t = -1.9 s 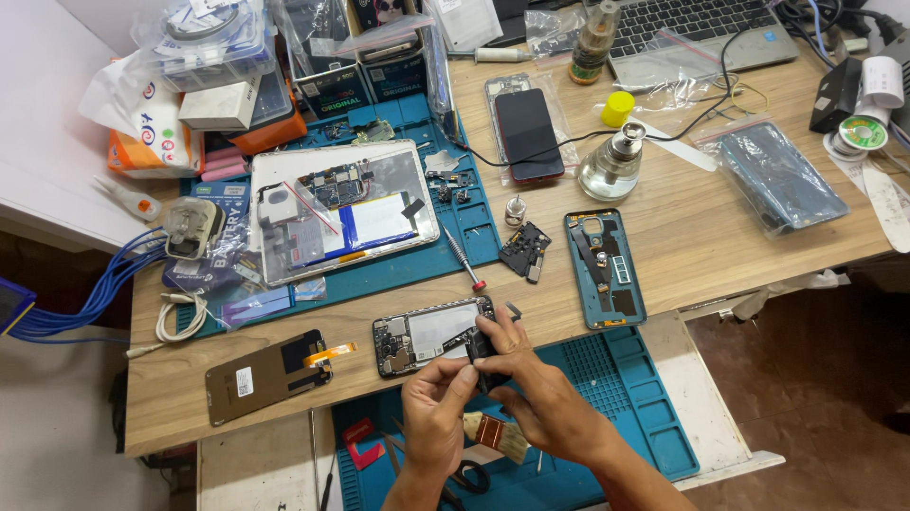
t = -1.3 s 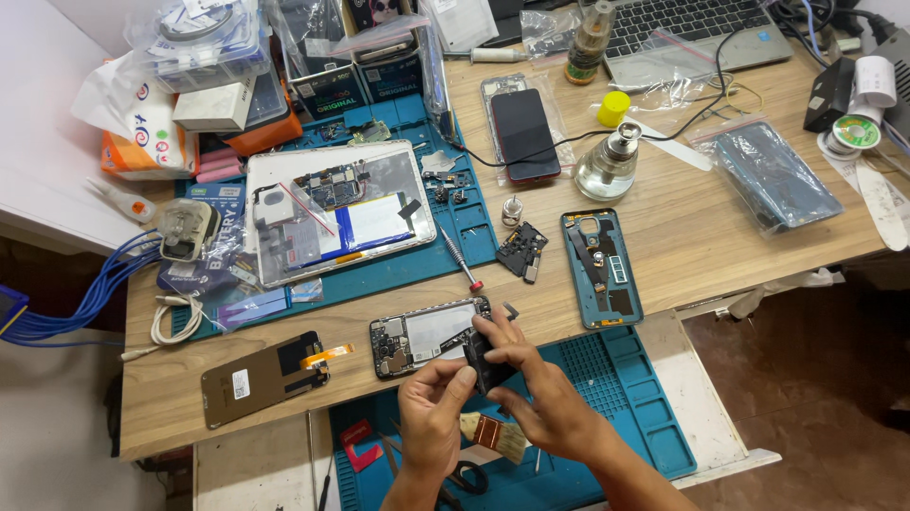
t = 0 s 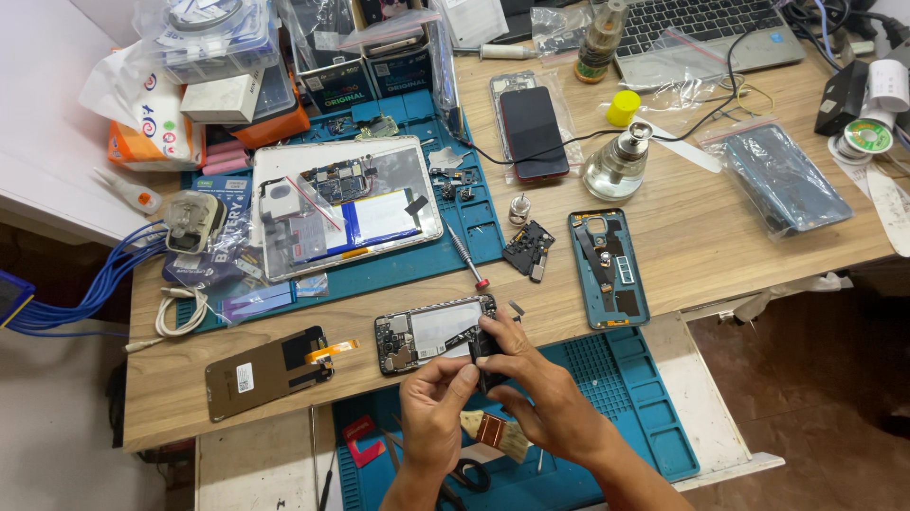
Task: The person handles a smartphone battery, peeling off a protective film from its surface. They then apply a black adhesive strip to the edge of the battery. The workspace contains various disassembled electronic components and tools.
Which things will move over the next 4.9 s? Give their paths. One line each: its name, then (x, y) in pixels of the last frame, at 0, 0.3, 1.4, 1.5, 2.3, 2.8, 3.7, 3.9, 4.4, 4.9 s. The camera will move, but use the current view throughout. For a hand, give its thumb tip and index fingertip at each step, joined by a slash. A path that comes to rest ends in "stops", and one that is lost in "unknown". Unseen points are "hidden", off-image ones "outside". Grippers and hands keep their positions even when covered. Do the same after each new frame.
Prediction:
black smartphone battery: (491, 358) (492, 359) (492, 360) (492, 360) (511, 374) (511, 377) (505, 381) stops
right hand: (494, 389)/(480, 367) (497, 388)/(484, 369) (495, 390)/(481, 368) (495, 389)/(484, 369) (493, 405)/(495, 365) (491, 406)/(500, 371) (487, 409)/(491, 370) (485, 409)/(489, 371) (486, 409)/(489, 368) (484, 413)/(486, 375)

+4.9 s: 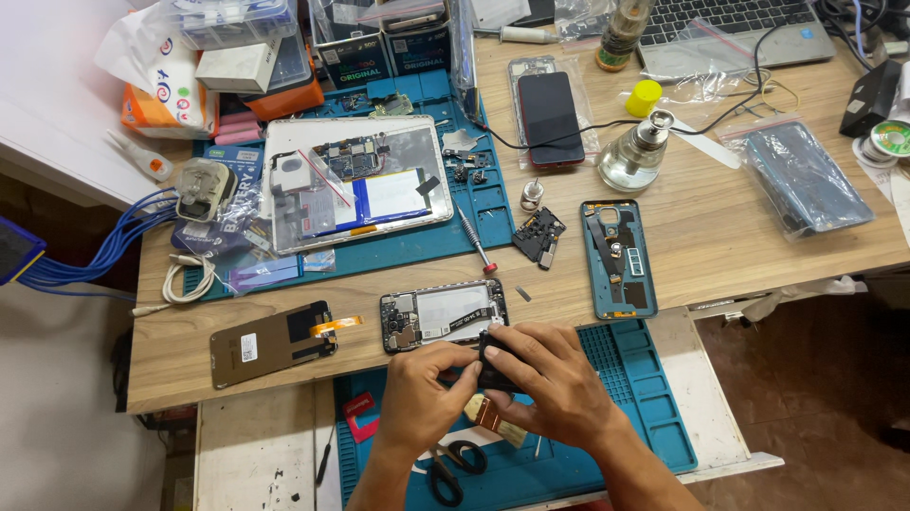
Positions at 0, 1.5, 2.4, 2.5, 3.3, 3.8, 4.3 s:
black smartphone battery: (505, 363) (503, 402) (367, 288) (367, 288) (375, 291) stops
left hand: (478, 363)/(486, 358) (487, 400)/(494, 361) (366, 318)/(354, 290) (366, 318)/(355, 289) (374, 318)/(363, 290) stops
right hand: (485, 392)/(488, 353) (493, 438)/(476, 357) (477, 222)/(474, 211) (477, 227)/(474, 216) (487, 157)/(481, 169) (486, 163)/(475, 169) (490, 128)/(488, 140)

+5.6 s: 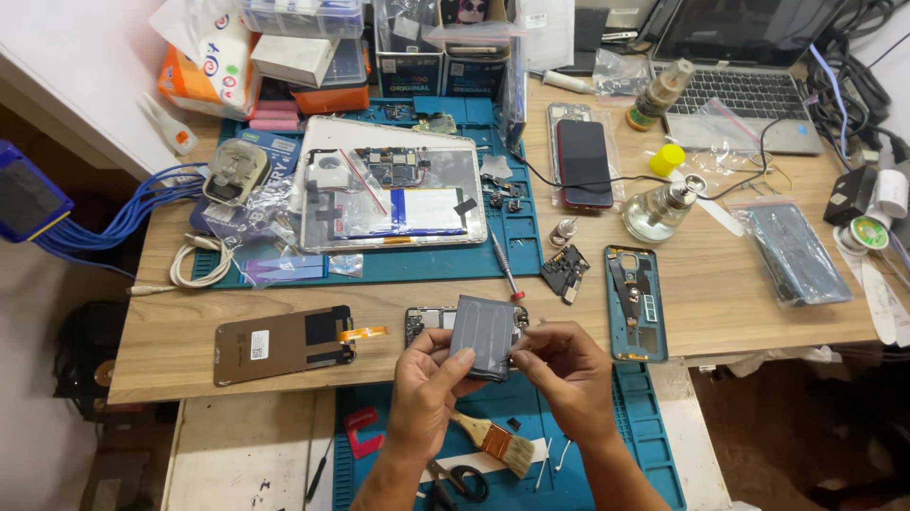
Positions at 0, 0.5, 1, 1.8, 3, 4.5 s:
left hand: (470, 353)/(466, 336) (488, 359)/(481, 341) (487, 358)/(476, 348) (484, 356)/(472, 353) stops
right hand: (519, 357)/(528, 337) (521, 374)/(529, 369) (513, 377)/(522, 379) (508, 379)/(517, 382) stops

